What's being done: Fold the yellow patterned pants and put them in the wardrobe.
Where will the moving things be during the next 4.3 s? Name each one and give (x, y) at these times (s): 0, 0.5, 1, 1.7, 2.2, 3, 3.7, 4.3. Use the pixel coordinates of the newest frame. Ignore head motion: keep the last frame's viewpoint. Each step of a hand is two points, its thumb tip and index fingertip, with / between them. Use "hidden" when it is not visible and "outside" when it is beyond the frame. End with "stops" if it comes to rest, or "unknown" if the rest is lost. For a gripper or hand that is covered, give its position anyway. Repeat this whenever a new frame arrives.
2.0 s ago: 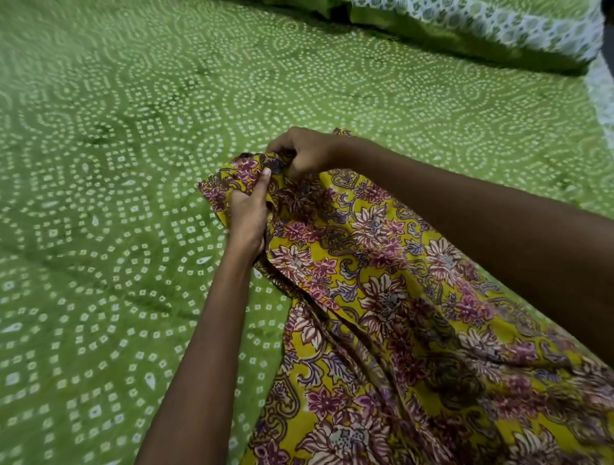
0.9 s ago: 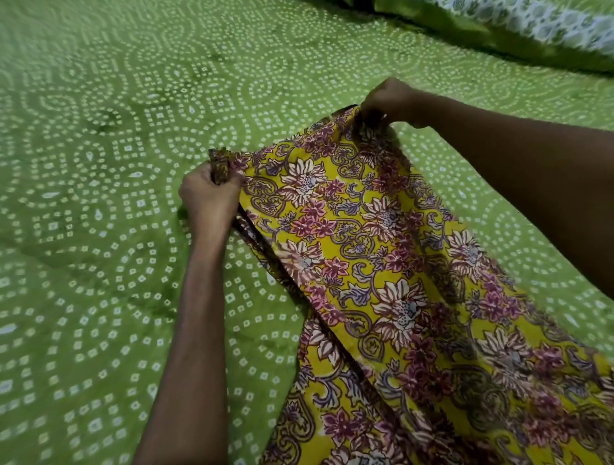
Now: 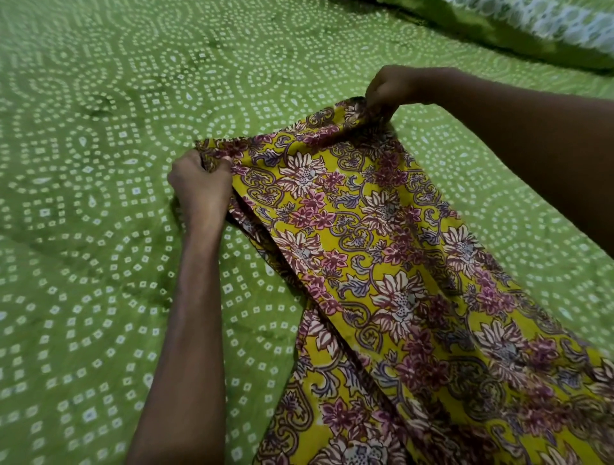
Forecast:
yellow floral patterned pants: (393, 307) (393, 305) (372, 301) (372, 301) (402, 337) (510, 427) (535, 464) (535, 464)
left hand: (224, 152)/(213, 161) (209, 163)/(185, 141) (304, 184)/(288, 150) (451, 300)/(399, 256) outside outside outside outside
right hand: (372, 109)/(371, 115) (366, 94)/(365, 75) (388, 191)/(416, 167) (542, 354)/(551, 308) outside outside (599, 445)/outside outside

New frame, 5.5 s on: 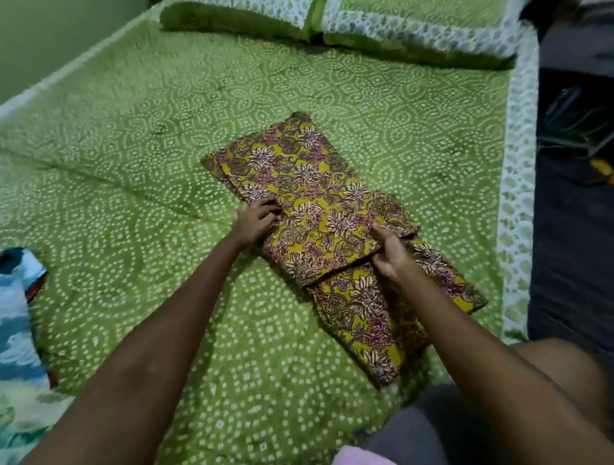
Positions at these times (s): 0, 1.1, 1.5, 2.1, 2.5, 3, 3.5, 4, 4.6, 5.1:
yellow floral patterned pants: (326, 230) (335, 227) (332, 225) (330, 217) (336, 232) (338, 232) (336, 230) (331, 230) stops
left hand: (274, 215)/(278, 219) (293, 214)/(291, 218) (285, 218)/(280, 206) (318, 233)/(319, 226) (353, 263)/(310, 226) (354, 263)/(311, 225) (356, 259)/(313, 225) (341, 238)/(317, 231) (372, 224)/(363, 202) (415, 328)/(401, 287)
right hand: (367, 226)/(362, 232) (409, 218)/(424, 213) (339, 258)/(360, 248) (327, 231)/(321, 225) (356, 218)/(365, 198) (411, 202)/(439, 192) (378, 237)/(367, 222) (385, 247)/(371, 231) (375, 238)/(386, 218) (429, 275)/(439, 247)

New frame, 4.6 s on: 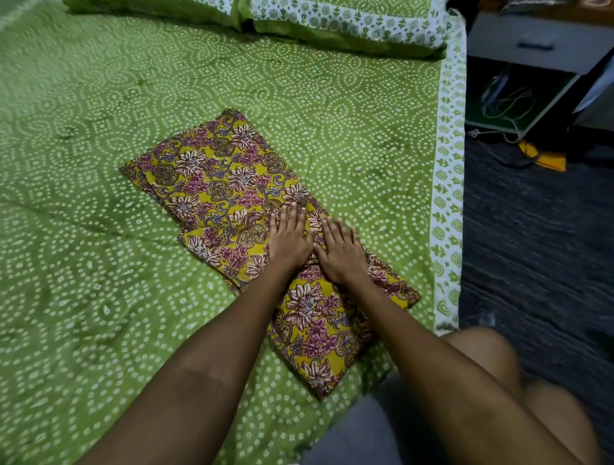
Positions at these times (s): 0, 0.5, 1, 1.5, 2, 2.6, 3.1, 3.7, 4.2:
yellow floral patterned pants: (269, 235) (269, 235) (267, 242) (251, 210) (243, 209) (241, 277) (240, 292) (240, 287) (237, 284)
left hand: (311, 228)/(301, 205) (351, 336)/(339, 292) (334, 391)/(330, 351) (247, 257)/(252, 258) (264, 282)/(246, 292) (208, 364)/(186, 339) (210, 358)/(178, 331) (190, 324)/(173, 304) (210, 343)/(218, 314)
right hand: (314, 242)/(326, 219) (368, 276)/(376, 246) (413, 306)/(384, 277) (336, 201)/(333, 204) (327, 224)/(339, 237) (316, 351)/(324, 342) (295, 345)/(299, 317) (306, 319)/(309, 313) (254, 346)/(253, 314)

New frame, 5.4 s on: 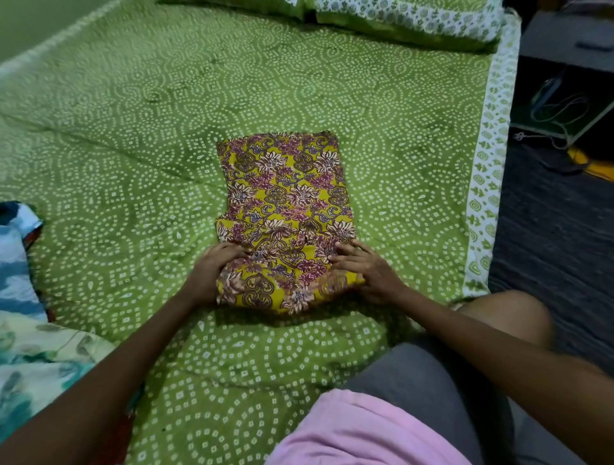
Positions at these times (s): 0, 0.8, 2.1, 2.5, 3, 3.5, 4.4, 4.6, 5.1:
yellow floral patterned pants: (286, 222) (284, 204) (284, 206) (282, 203) (282, 203) (285, 206) (282, 210) (280, 226) (277, 221)
left hand: (248, 282)/(249, 258) (239, 230)/(228, 234) (233, 220)/(225, 231) (259, 206)/(261, 189) (278, 219)/(261, 198) (221, 225)/(239, 204) (241, 238)/(243, 229) (238, 247)/(240, 242) (231, 222)/(228, 246)
right hand: (339, 277)/(329, 260) (329, 237)/(333, 224) (340, 217)/(344, 229) (317, 210)/(314, 192) (303, 210)/(316, 192) (362, 236)/(356, 205) (330, 245)/(336, 228) (331, 226)/(332, 228) (336, 202)/(339, 204)

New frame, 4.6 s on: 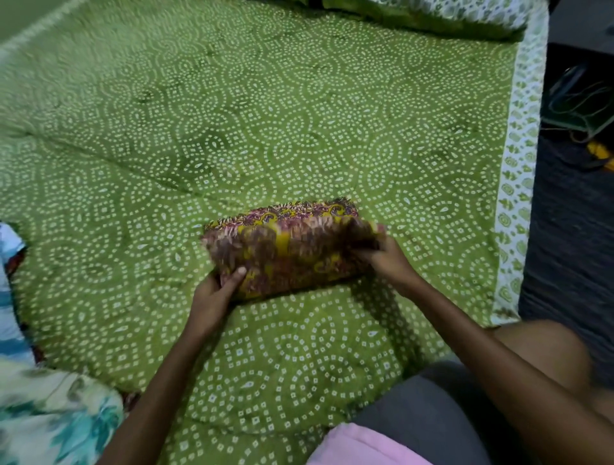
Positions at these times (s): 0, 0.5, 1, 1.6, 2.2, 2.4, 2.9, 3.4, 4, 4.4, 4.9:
yellow floral patterned pants: (291, 249) (286, 242) (283, 240) (288, 238) (290, 241) (290, 241) (285, 239) (312, 236) (409, 249) (490, 220) outside
left hand: (244, 274)/(246, 267) (235, 246)/(232, 269) (233, 243)/(227, 253) (227, 223)/(217, 215) (281, 215)/(265, 197) (280, 211)/(263, 192) (239, 243)/(214, 246) (259, 223)/(248, 227) (354, 246)/(344, 240) (430, 214)/(415, 209) outside
right hand: (347, 249)/(347, 248) (351, 218)/(353, 219) (345, 209)/(348, 210) (362, 213)/(361, 199) (301, 207)/(311, 188) (322, 212)/(339, 192) (350, 234)/(369, 228) (356, 225)/(354, 225) (464, 239)/(461, 236) (567, 212)/(547, 206) outside

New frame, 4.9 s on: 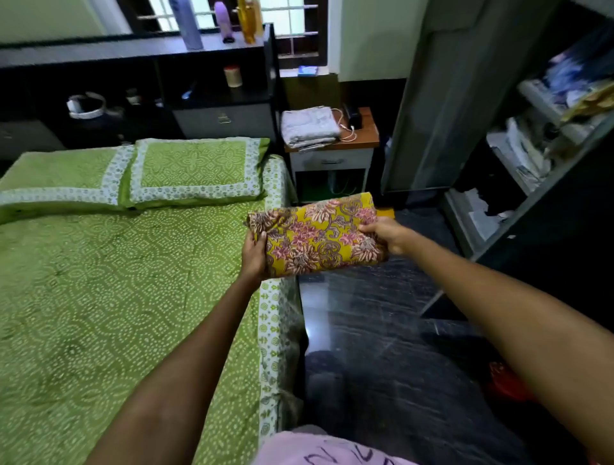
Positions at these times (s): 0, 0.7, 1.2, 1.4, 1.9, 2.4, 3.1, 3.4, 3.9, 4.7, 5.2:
yellow floral patterned pants: (319, 235) (406, 117) (518, 35) (559, 11) outside outside outside outside outside outside outside
left hand: (264, 236)/(263, 228) (363, 100)/(364, 97) (481, 5)/(484, 7) outside outside outside outside outside outside outside outside
right hand: (359, 229)/(355, 225) (440, 128)/(440, 129) (556, 49)/(559, 48) (594, 25)/(594, 25) outside outside outside outside outside outside outside

